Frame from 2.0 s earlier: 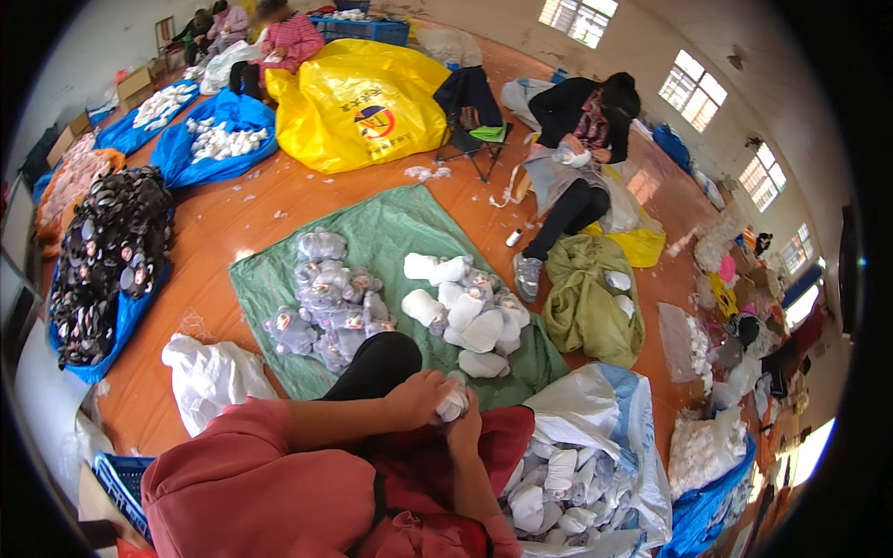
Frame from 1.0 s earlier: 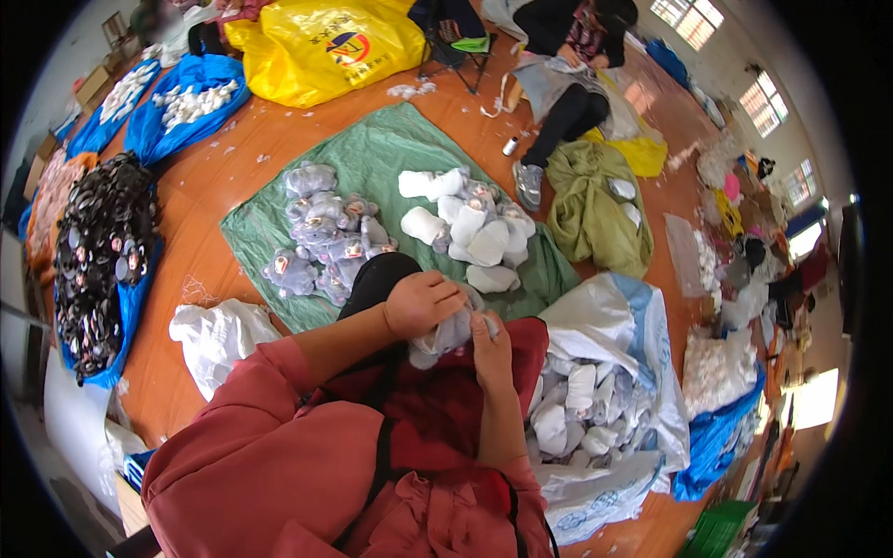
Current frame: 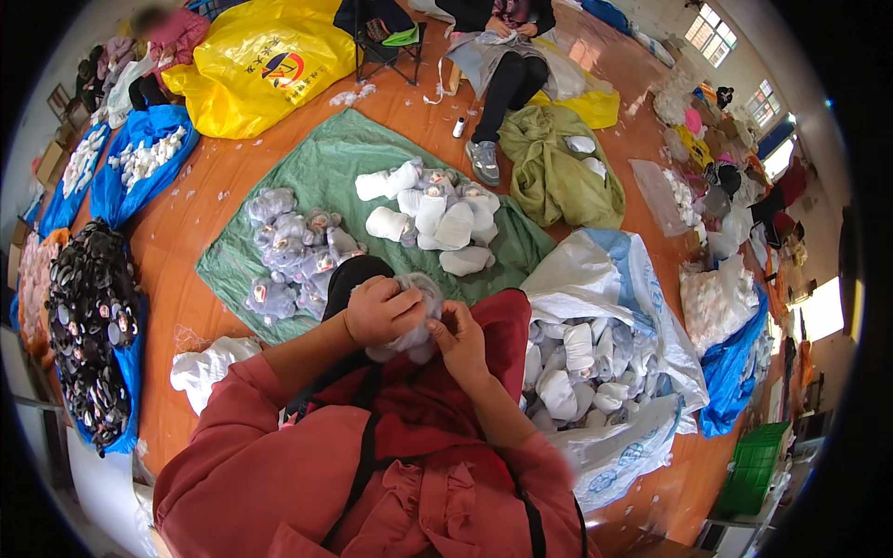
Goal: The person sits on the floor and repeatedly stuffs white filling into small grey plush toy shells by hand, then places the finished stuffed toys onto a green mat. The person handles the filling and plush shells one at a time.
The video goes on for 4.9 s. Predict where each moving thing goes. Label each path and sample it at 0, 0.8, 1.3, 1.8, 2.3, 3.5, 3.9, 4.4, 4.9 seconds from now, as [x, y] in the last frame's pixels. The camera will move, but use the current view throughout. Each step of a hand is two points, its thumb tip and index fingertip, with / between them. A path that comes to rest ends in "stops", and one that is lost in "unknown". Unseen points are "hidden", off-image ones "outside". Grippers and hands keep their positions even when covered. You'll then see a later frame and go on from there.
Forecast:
grey plush toy shell with white lining: [410, 321] [411, 327] [415, 362] [400, 379] [403, 376] [428, 329] [345, 263] [268, 302] [267, 292]
left hand: [410, 316]/[417, 310] [381, 323]/[377, 313] [389, 352]/[389, 351] [388, 350]/[397, 338] [379, 363]/[397, 343] [426, 366]/[449, 335] [336, 311]/[351, 278] [285, 301]/[273, 285] [341, 267]/[345, 260]
right hand: [427, 320]/[437, 310] [459, 354]/[465, 349] [448, 360]/[434, 349] [429, 396]/[410, 380] [443, 366]/[431, 360] [481, 279]/[482, 275] [520, 238]/[515, 256] [534, 282]/[530, 290] [500, 282]/[497, 283]

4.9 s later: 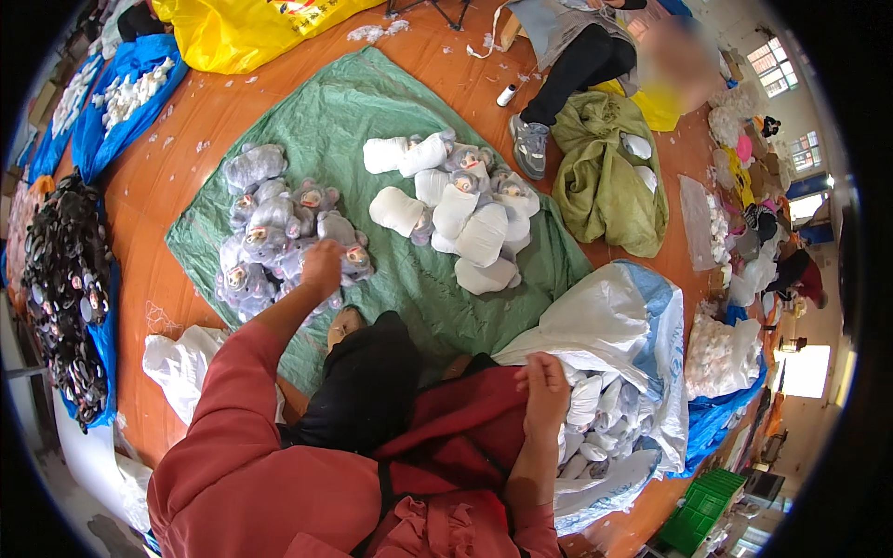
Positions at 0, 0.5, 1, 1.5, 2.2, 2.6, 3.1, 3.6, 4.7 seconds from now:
grey plush toy shell with white lining: [400, 213] [400, 213] [394, 237] [453, 271] [402, 481] [423, 486] [451, 469] [476, 470] [433, 461]
left hand: [333, 263]/[340, 253] [396, 238]/[413, 217] [394, 248]/[410, 230] [450, 287]/[455, 253] [412, 434]/[419, 423] [411, 469]/[423, 436] [456, 457]/[437, 425] [452, 471]/[481, 428] [423, 468]/[453, 445]
right hand: [532, 364]/[528, 361] [537, 384]/[534, 378] [539, 380]/[536, 373] [503, 378]/[527, 351] [418, 454]/[441, 422] [432, 443]/[454, 424] [459, 402]/[455, 398] [470, 418]/[466, 399] [419, 414]/[422, 403]

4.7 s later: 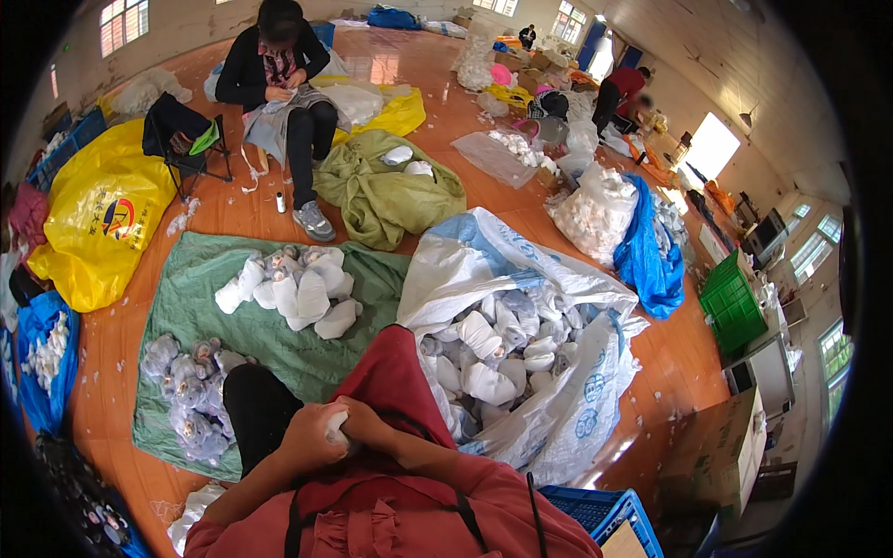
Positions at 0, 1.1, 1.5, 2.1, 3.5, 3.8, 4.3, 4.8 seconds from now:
grey plush toy shell with white lining: [336, 428] [342, 435] [345, 403] [326, 397] [306, 376] [308, 384] [312, 392] [300, 405]
left hand: [340, 441]/[344, 411] [347, 436]/[347, 400] [351, 419]/[331, 373] [330, 405]/[314, 374] [292, 365]/[285, 348] [288, 379]/[282, 367] [295, 396]/[291, 374] [281, 401]/[278, 381]
right hand: [331, 420]/[327, 412] [338, 426]/[334, 415] [343, 383]/[346, 380] [328, 384]/[333, 377] [315, 392]/[317, 377] [316, 386]/[332, 362] [321, 404]/[320, 396] [328, 416]/[325, 402]

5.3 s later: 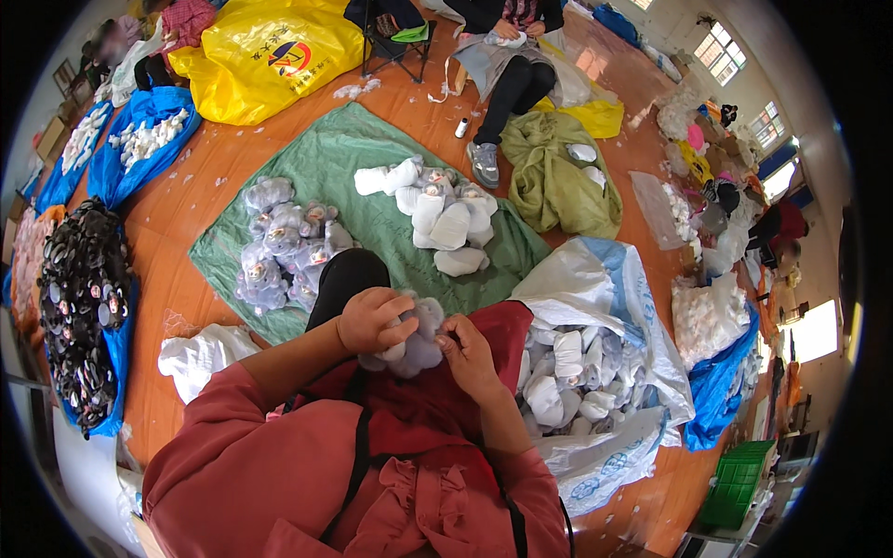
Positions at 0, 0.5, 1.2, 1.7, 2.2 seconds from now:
grey plush toy shell with white lining: [412, 339] [429, 356] [438, 360] [422, 340] [431, 349]
left hand: [404, 328]/[416, 323] [412, 362]/[419, 360] [414, 393]/[415, 381] [393, 325]/[395, 319] [403, 343]/[428, 345]
right hand: [438, 336]/[445, 333] [455, 332]/[453, 330] [461, 324]/[454, 329] [479, 308]/[470, 317] [468, 304]/[452, 310]

